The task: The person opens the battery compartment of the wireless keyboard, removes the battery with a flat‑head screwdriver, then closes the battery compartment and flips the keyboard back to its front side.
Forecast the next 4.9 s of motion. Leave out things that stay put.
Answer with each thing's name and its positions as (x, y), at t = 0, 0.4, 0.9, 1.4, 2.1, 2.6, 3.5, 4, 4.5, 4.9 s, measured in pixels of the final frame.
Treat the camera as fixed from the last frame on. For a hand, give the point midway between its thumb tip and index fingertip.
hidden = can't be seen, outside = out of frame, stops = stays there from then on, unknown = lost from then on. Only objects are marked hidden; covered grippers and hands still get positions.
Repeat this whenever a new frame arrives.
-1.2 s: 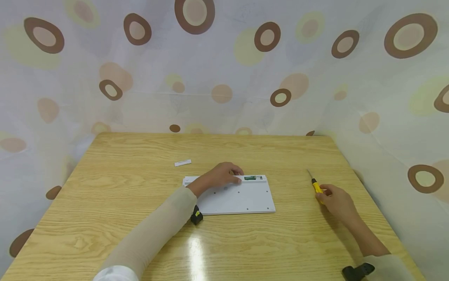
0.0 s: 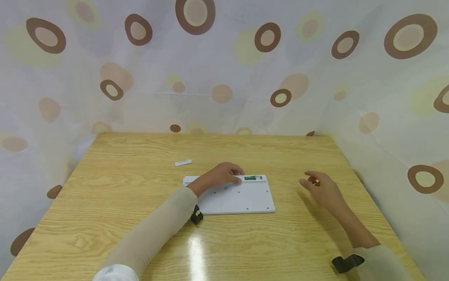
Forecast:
green battery: (250, 178) (250, 178) (250, 178) (250, 178) (253, 178) (253, 177) (245, 168) (235, 164) (224, 161) (221, 162)
left hand: (247, 176) (248, 176) (248, 176) (253, 176) (257, 177) (258, 177) (250, 168) (239, 165) (228, 161) (226, 161)
right hand: (304, 174) (281, 171) (266, 175) stops

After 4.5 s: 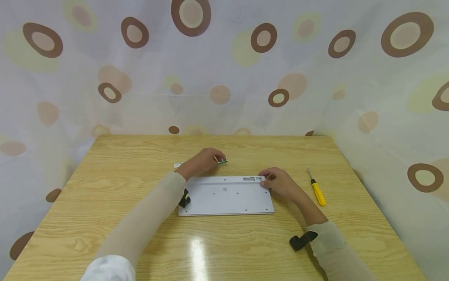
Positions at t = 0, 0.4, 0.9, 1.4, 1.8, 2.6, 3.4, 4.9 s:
white battery cover: (178, 165) (178, 165) (178, 165) (178, 165) (178, 165) (178, 165) (183, 164) (218, 162)
left hand: (227, 162) (225, 162) (224, 163) (224, 163) (222, 158) (188, 159) (189, 163) (222, 162)

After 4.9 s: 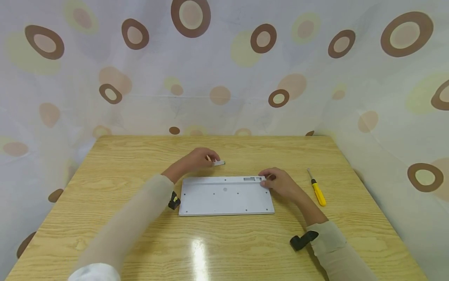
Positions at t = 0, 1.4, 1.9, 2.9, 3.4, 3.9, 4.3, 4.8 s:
white battery cover: (218, 162) (253, 178) stops
left hand: (222, 162) (257, 174) (258, 176) (257, 176) (256, 177) (252, 172) (232, 163) (204, 157)
right hand: (264, 178) (264, 177) (264, 178) (264, 178) (264, 178) (264, 178) (265, 177) (267, 169)

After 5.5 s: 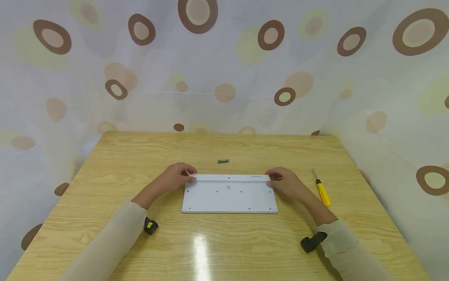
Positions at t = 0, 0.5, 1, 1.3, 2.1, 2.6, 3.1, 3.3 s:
white wireless keyboard: (229, 194) (229, 194) (229, 194) (229, 194) (235, 188) (242, 175) (252, 166) (256, 163)
left hand: (203, 175) (223, 176) (256, 177) (267, 178) (273, 164) (273, 142) (269, 125) (267, 122)
right hand: (270, 177) (271, 177) (272, 177) (274, 178) (282, 186) (289, 167) (288, 149) (285, 146)

